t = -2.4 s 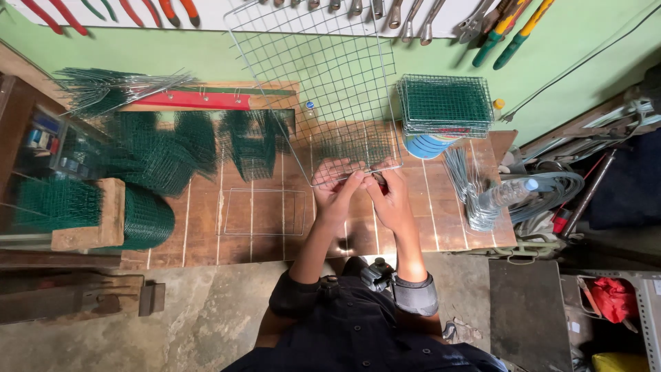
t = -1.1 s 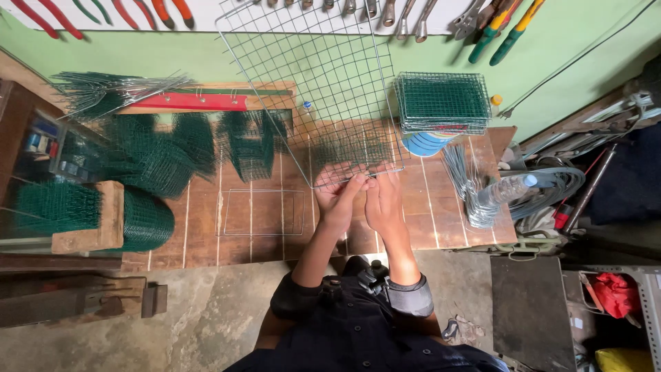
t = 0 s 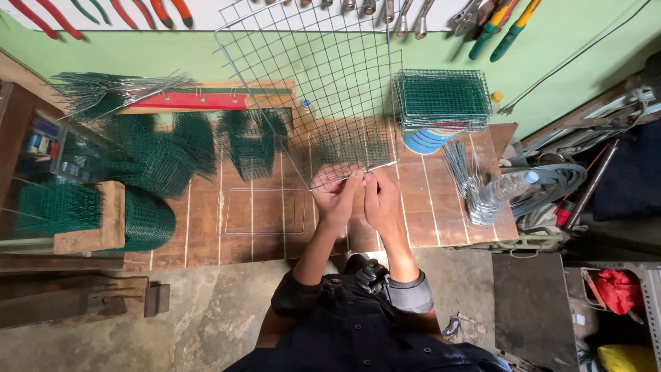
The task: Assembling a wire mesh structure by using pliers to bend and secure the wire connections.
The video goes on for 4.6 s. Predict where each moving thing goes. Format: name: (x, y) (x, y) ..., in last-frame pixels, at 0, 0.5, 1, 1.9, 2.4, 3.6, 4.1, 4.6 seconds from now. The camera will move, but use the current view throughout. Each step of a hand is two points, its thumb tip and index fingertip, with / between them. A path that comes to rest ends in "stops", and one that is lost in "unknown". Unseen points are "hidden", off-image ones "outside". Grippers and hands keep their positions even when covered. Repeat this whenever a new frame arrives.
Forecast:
wire mesh panel with silver frame: (322, 91) (317, 90) (352, 73) (405, 31) (401, 52) (390, 60) (392, 62) (377, 72)
red-handled pliers: hidden (373, 182) (387, 182) (412, 152) (413, 160) (404, 168) (410, 167) (419, 166)
left hand: (358, 174)/(354, 165) (347, 167)/(335, 154) (368, 162)/(360, 149) (371, 128)/(347, 98) (368, 139)/(367, 124) (374, 152)/(356, 129) (381, 154)/(371, 131) (379, 154)/(375, 128)
right hand: (369, 172)/(363, 173) (361, 176)/(368, 182) (389, 162)/(385, 159) (425, 122)/(422, 120) (416, 132)/(413, 123) (410, 145)/(409, 134) (416, 144)/(415, 132) (410, 155)/(405, 149)

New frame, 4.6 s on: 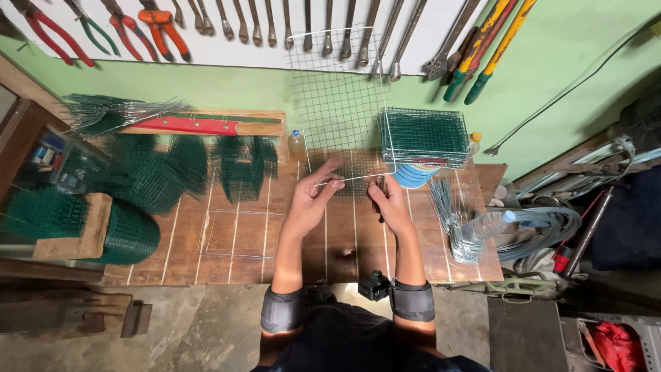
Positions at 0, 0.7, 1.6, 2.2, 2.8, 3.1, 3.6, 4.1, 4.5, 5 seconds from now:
wire mesh panel with silver frame: (338, 107) (326, 105) (314, 107) (316, 99) (355, 125) (332, 104) (337, 110) (337, 106) (342, 118) (363, 133)
red-handled pliers: (379, 196) hidden hidden hidden (363, 221) (363, 219) (363, 227) (370, 208) (376, 193) (371, 193)
left hand: (337, 182)/(335, 158) (345, 184)/(343, 161) (341, 181)/(338, 161) (343, 182)/(342, 162) (342, 181)/(348, 171) (344, 184)/(346, 168) (345, 182)/(347, 169) (346, 182)/(349, 168) (344, 187)/(344, 165) (344, 195)/(348, 174)
right hand: (370, 186)/(367, 179) (351, 186)/(344, 177) (350, 183)/(340, 189) (352, 183)/(344, 193) (351, 183)/(348, 201) (354, 183)/(350, 200) (356, 180)/(349, 200) (354, 185)/(346, 189) (353, 193)/(354, 185) (348, 202)/(352, 189)

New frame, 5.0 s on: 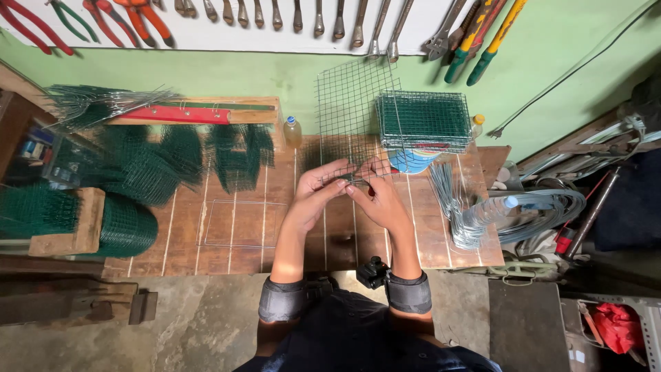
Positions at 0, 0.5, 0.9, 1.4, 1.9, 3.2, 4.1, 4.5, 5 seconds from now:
wire mesh panel with silver frame: (360, 119) (368, 122) (373, 125) (365, 118) (359, 115) (334, 104) (313, 100) (301, 85) (308, 97)
right hand: (347, 190)/(351, 177) (352, 191)/(357, 175) (354, 196)/(360, 176) (360, 191)/(361, 181) (358, 192)/(361, 179) (358, 188)/(356, 180) (351, 184)/(355, 177) (346, 185)/(344, 174) (352, 179)/(351, 168)

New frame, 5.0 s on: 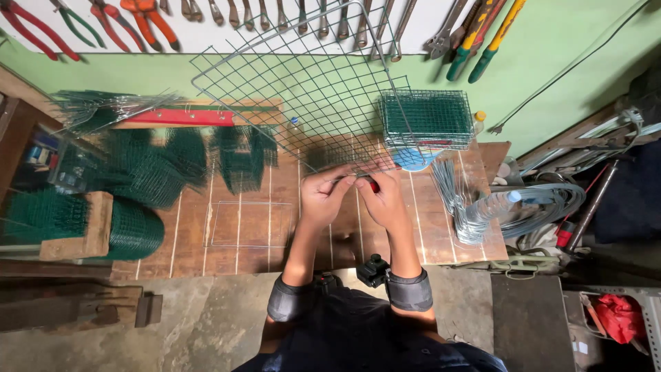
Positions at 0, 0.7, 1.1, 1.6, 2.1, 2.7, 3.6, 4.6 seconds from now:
wire mesh panel with silver frame: (312, 99) (311, 94) (304, 86) (288, 83) (283, 82) (290, 87) (275, 114) (253, 94)
red-handled pliers: (373, 185) (370, 182) (361, 188) (344, 183) (337, 182) (339, 187) (331, 194) (327, 188)
left hand: (350, 179)/(354, 166) (342, 176)/(344, 163) (338, 179)/(339, 163) (320, 178)/(325, 163) (315, 180)/(317, 161) (320, 184)/(321, 163) (308, 184)/(311, 172) (305, 184)/(306, 167)
right hand: (358, 181)/(356, 170) (348, 180)/(352, 168) (339, 191)/(342, 172) (318, 189)/(322, 175) (319, 184)/(319, 174) (323, 186)/(322, 174) (315, 187)/(319, 190) (304, 184)/(303, 175)

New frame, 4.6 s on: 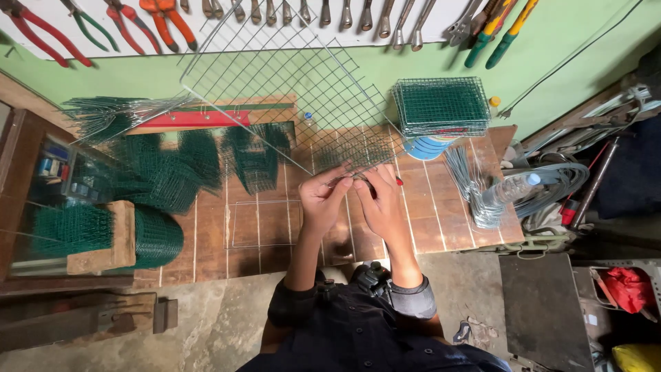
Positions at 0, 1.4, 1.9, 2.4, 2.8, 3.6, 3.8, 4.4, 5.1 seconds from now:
wire mesh panel with silver frame: (296, 91) (304, 124) (303, 126) (309, 154) (304, 145) (317, 154) (317, 157) (337, 187) (325, 102)
left hand: (349, 180)/(348, 163) (348, 185)/(348, 175) (350, 185)/(350, 177) (345, 188)/(347, 179) (347, 186)/(349, 180) (347, 190)/(349, 185) (347, 190)/(349, 185) (340, 189)/(348, 182) (351, 190)/(350, 172)
right hand: (357, 181)/(353, 172) (358, 187)/(353, 176) (362, 187)/(356, 182) (358, 186)/(354, 186) (360, 190)/(354, 184) (362, 192)/(356, 187) (361, 191)/(357, 190) (360, 186)/(354, 185) (360, 190)/(361, 187)

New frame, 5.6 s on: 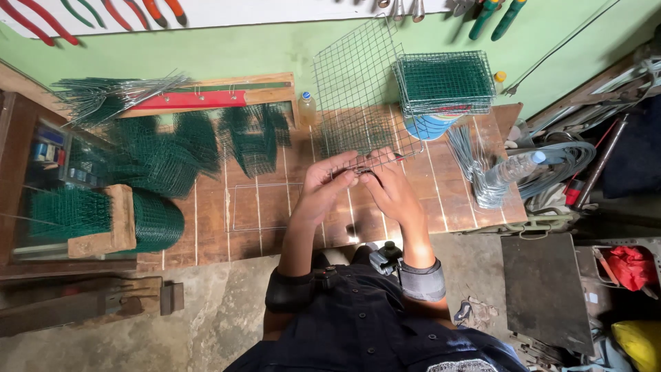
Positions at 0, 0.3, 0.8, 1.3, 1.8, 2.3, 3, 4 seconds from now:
wire mesh panel with silver frame: (365, 98) (367, 102) (357, 97) (353, 94) (371, 108) (371, 108) (382, 118) (356, 103)
red-handled pliers: (379, 165) (377, 172) (369, 171) (368, 171) (372, 175) (372, 175) (384, 173) (374, 180)
left hand: (351, 173)/(355, 153) (355, 175)/(359, 153) (353, 175)/(356, 154) (351, 176)/(354, 156) (353, 179)/(360, 160) (354, 179)/(361, 160) (354, 185)/(363, 167) (353, 178)/(352, 152)

